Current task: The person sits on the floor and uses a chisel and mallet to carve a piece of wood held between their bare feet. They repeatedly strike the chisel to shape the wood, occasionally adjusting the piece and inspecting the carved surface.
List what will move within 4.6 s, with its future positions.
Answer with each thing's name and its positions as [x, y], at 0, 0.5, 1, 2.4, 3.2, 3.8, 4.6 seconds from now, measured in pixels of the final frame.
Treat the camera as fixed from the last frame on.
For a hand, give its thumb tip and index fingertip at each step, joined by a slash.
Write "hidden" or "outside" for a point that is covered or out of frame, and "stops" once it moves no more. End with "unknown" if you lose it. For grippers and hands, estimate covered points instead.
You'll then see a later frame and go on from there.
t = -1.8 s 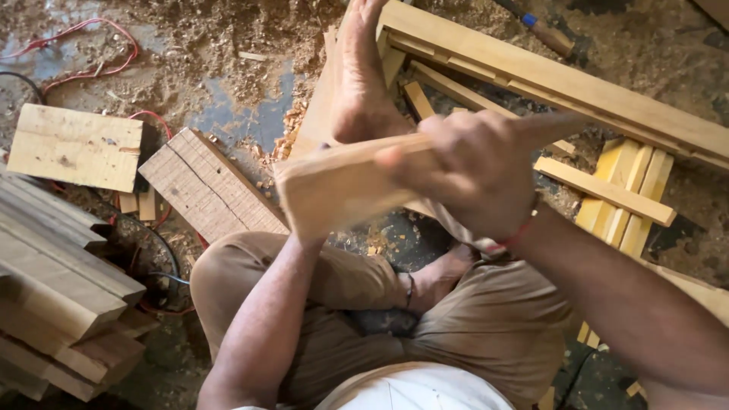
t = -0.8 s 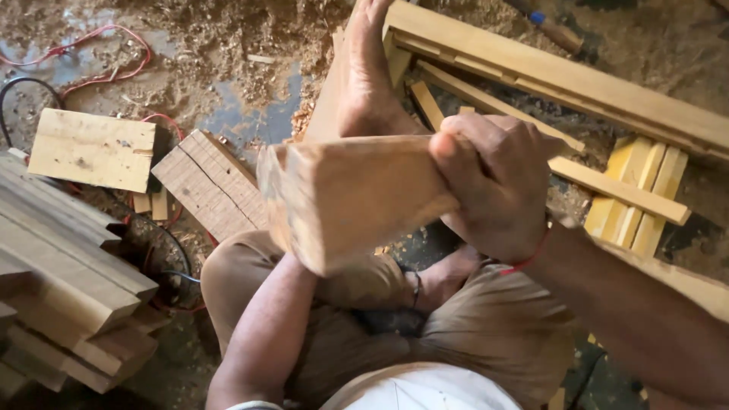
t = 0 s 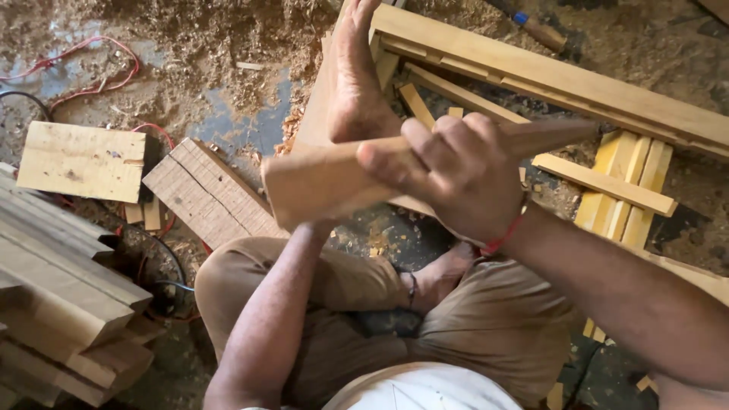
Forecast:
wooden club mallet: [376, 173] [362, 197] [477, 95] [559, 79] [437, 72] [518, 84] [480, 95]
wooden-handled chisel: hidden hidden [293, 142] [329, 119] [323, 121] [323, 132] [309, 159]
left hand: [350, 172]/[341, 168] [347, 170]/[340, 169] [293, 109]/[295, 115] [351, 97]/[342, 91] [352, 111]/[334, 102] [345, 114]/[332, 113] [340, 153]/[325, 150]
right hand: [399, 172]/[368, 155] [408, 170]/[405, 146] [462, 181]/[473, 92] [480, 163]/[493, 90] [482, 136]/[472, 60] [497, 151]/[527, 58] [478, 165]/[488, 46]

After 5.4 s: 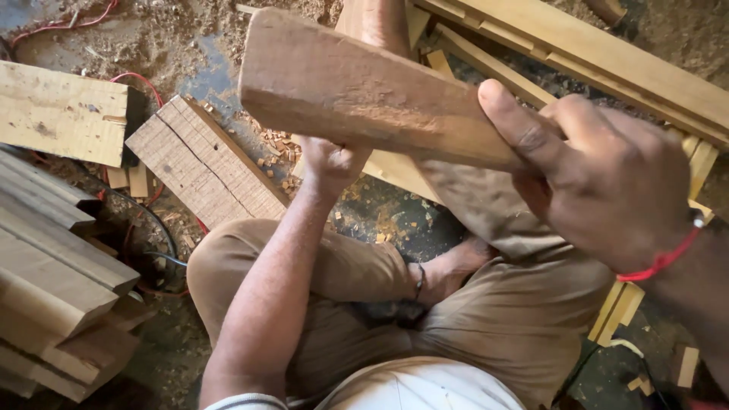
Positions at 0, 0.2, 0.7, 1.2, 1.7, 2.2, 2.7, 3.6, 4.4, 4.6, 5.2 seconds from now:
wooden club mallet: [387, 102] [375, 81] [387, 80] [387, 67] [421, 110] [424, 123] [418, 109] [422, 126] [434, 253] [435, 241] [435, 281]
wooden-handled chisel: [339, 148] [341, 142] [342, 140] [344, 138] hidden hidden hidden hidden [347, 84] [369, 78] [289, 72]
left hand: [371, 127]/[370, 119] [365, 125]/[369, 126] [371, 128]/[376, 121] [372, 124]/[378, 119] [379, 128]/[381, 120] [379, 127]/[378, 122] [372, 135]/[376, 123] [376, 127]/[372, 113] [364, 101]/[341, 75] [359, 80]/[347, 66] [315, 69]/[297, 69]
right hand: [514, 162]/[496, 84] [521, 168]/[524, 80] [546, 163]/[555, 73] [541, 167]/[563, 76] [524, 165]/[501, 104] [527, 159]/[495, 110] [509, 183]/[513, 113] [513, 205]/[512, 126] [448, 298]/[451, 243] [439, 276]/[442, 225] [454, 236]/[452, 206]

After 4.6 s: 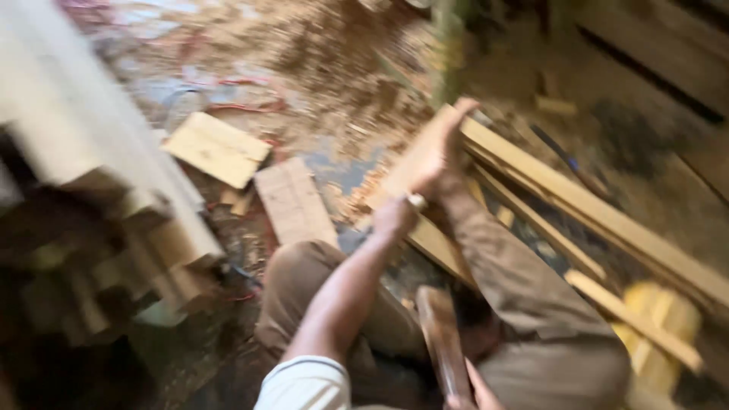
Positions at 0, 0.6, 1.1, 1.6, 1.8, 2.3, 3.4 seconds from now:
wooden club mallet: [444, 347] [443, 378] stops
wooden-handled chisel: [412, 204] [362, 184] [438, 274] [426, 282] [420, 260] [428, 246] [378, 219]
short wooden strip: hidden [413, 160] [477, 231] [681, 268] [692, 356] [691, 381] hidden
long notched wooden strip: [533, 225] [533, 225] [533, 225] [533, 225] [533, 225] [533, 225] [563, 242]
left hand: [405, 203]/[398, 193] [380, 186]/[368, 184] [464, 292]/[475, 286] [447, 286]/[449, 265] [442, 259]/[442, 244] [448, 243]/[447, 222] [406, 212]/[395, 195]
right hand: [443, 388]/[452, 340] [464, 339]/[464, 315] [499, 275]/[466, 260] [608, 284]/[612, 273] [664, 322]/[658, 319] [605, 285]/[605, 275] [636, 319]/[652, 308]

